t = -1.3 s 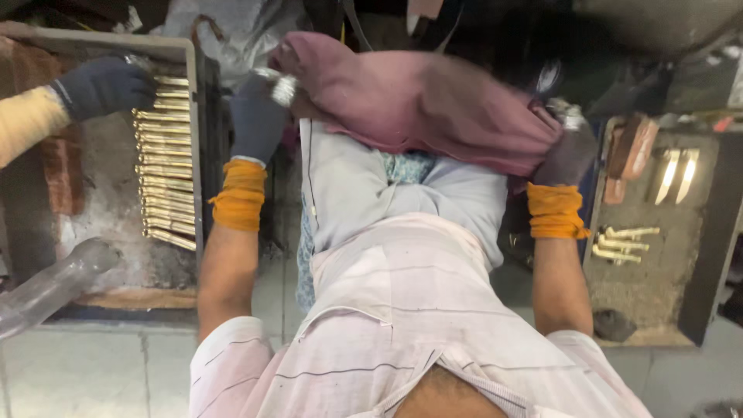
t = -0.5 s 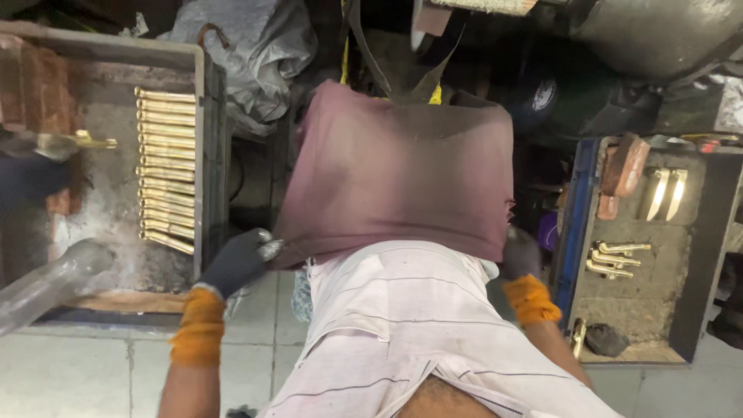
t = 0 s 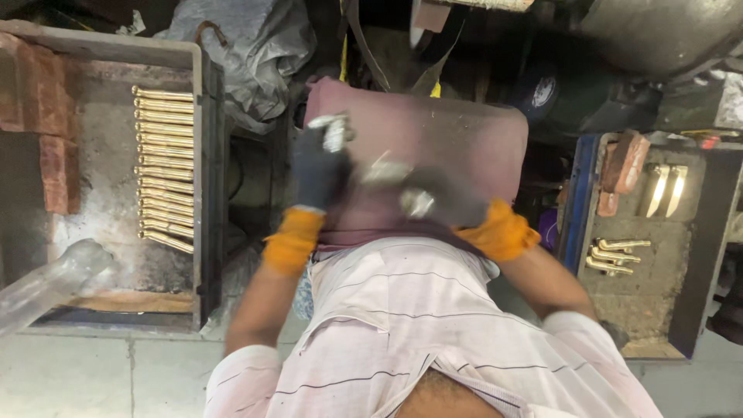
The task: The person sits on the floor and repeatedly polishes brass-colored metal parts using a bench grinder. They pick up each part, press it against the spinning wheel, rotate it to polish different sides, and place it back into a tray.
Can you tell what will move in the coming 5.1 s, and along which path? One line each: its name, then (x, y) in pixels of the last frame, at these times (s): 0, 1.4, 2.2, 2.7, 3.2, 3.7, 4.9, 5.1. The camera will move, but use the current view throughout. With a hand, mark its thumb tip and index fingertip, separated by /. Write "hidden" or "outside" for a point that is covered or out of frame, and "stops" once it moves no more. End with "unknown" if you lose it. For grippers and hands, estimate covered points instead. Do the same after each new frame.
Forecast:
brass tap spout: (625, 244) (636, 239) (631, 237) (633, 231) (630, 234) (631, 180) (433, 122) (426, 126)
reddish-brown polishing compound bar: (630, 160) (630, 160) (630, 160) (630, 160) (630, 160) (630, 160) (630, 160) (614, 161)
left hand: (342, 141)/(336, 134) (359, 129)/(366, 104) (373, 121)/(375, 95) (366, 121)/(371, 93) (370, 113)/(374, 88) (405, 129)/(413, 113) (382, 108)/(378, 104) (376, 110)/(374, 109)
right hand: (412, 170)/(414, 146) (588, 231)/(597, 240) (604, 240)/(614, 249) (616, 229)/(620, 232) (604, 246)/(608, 251) (580, 199)/(598, 187) (597, 165)/(631, 156) (590, 178)/(640, 173)

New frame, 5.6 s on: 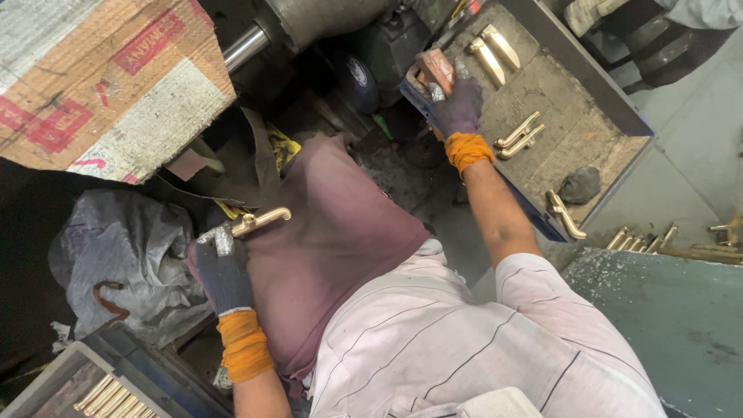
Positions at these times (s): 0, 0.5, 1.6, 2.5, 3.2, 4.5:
right hand: (432, 87)/(459, 61) (434, 94)/(454, 74) (433, 98)/(452, 84) stops

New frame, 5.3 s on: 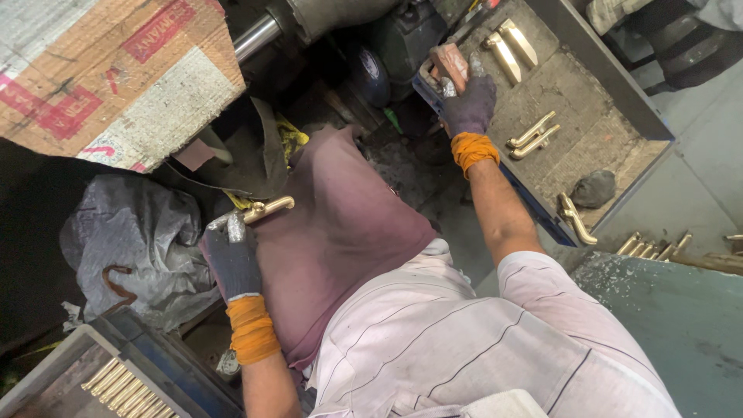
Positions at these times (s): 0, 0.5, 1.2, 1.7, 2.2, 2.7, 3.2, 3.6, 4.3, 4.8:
brass tap spout: (261, 210) (262, 204) (264, 214) (266, 210) (268, 206) (269, 191) (248, 164) (241, 165) (249, 163) (254, 161)
reddish-brown polishing compound bar: (453, 65) (455, 53) (451, 66) (454, 64) (457, 62) (447, 58) (378, 108) (223, 218) (213, 206) (265, 148)
left hand: (237, 223)/(233, 220) (239, 216)/(228, 213) (244, 225)/(234, 221) (243, 220)/(237, 220) (245, 217)/(236, 214) (241, 199)/(235, 194) (221, 170)/(225, 171) (223, 168)/(227, 165) (230, 160)/(236, 162) (220, 168)/(226, 170)
right hand: (453, 97)/(473, 76) (448, 84)/(473, 60) (446, 89)/(471, 67) (449, 86)/(476, 62) (451, 85)/(480, 60) (442, 74)/(463, 57) (378, 124)/(382, 93) (266, 200)/(256, 173) (247, 184)/(251, 169) (295, 131)/(293, 109)

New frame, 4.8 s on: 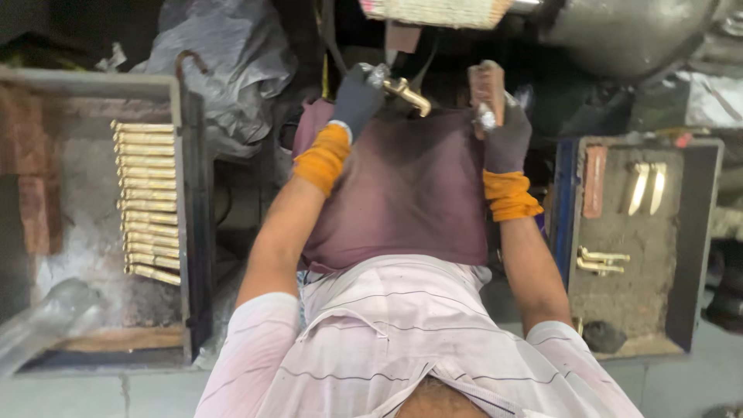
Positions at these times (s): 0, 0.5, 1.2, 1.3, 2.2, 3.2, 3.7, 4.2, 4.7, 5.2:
brass tap spout: (405, 93) (412, 97) (421, 99) (420, 95) (401, 81) (404, 80) (396, 81) (406, 76) (403, 79) (397, 81)
reddish-brown polishing compound bar: (486, 95) (618, 143) (609, 169) stops
left hand: (380, 73)/(377, 78) (388, 79)/(387, 76) (390, 89)/(390, 74) (389, 91)/(390, 75) (378, 70)/(378, 75) (378, 70)/(377, 69) (376, 70)/(378, 75) (381, 72)/(377, 67) (383, 70)/(380, 71) (376, 79)/(372, 76)
right hand: (483, 104)/(494, 88) (596, 148)/(628, 139) (461, 118)/(473, 88) (433, 114)/(440, 85) (423, 84)/(419, 95) (416, 90)/(413, 73) (411, 75)/(411, 84) (417, 86)/(416, 68) (420, 86)/(417, 82) (416, 90)/(416, 80)

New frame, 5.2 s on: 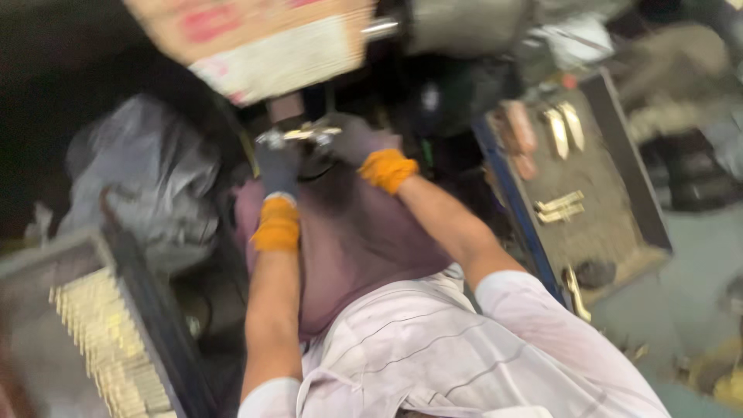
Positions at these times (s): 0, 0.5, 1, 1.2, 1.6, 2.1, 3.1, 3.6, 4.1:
brass tap spout: (302, 135) (300, 135) (298, 140) (298, 140) (300, 141) (307, 141) (339, 175) (331, 184) (342, 191)
left hand: (286, 139)/(282, 137) (273, 139)/(274, 139) (269, 141)/(273, 145) (268, 146)/(270, 142) (272, 141)/(274, 144) (287, 139)/(287, 137) (280, 189)/(276, 168) (290, 160)/(300, 155) (310, 154)/(321, 146)
right hand: (317, 139)/(314, 130) (323, 128)/(324, 131) (322, 131)/(324, 134) (319, 130)/(323, 137) (321, 129)/(326, 140) (327, 134)/(331, 151) (355, 206)/(342, 196) (348, 218)/(340, 198) (352, 237)/(342, 220)

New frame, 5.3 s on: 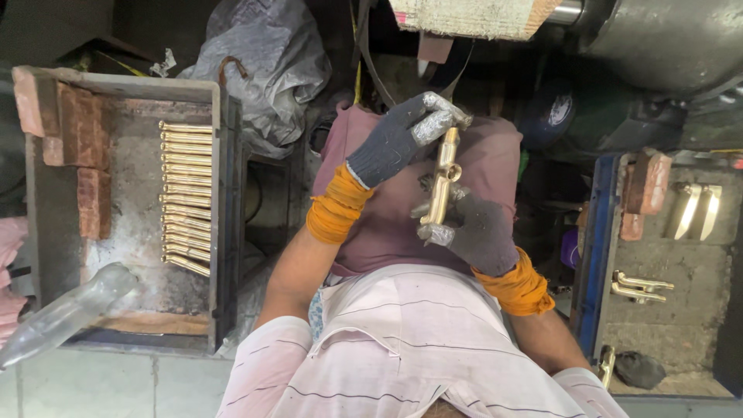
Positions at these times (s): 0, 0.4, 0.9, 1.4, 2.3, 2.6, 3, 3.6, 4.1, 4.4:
brass tap spout: (443, 176) (448, 167) (446, 90) (438, 88) (448, 82) (441, 84) (434, 87) (428, 88) (430, 96) (428, 94)
left hand: (445, 119)/(458, 119) (433, 119)/(441, 117) (417, 79)/(416, 83) (413, 69)/(411, 77) (423, 70)/(418, 74) (420, 68)/(416, 74) (414, 68)/(411, 76) (405, 65)/(401, 73) (416, 71)/(416, 59) (415, 68)/(418, 53)
right hand: (424, 231)/(430, 185) (446, 212)/(447, 179) (462, 104)/(462, 78) (460, 95)/(454, 84) (460, 92)/(458, 73) (460, 90)/(453, 82) (460, 86)/(453, 95) (449, 81)/(444, 96) (426, 121)/(429, 107) (422, 120)/(423, 109)

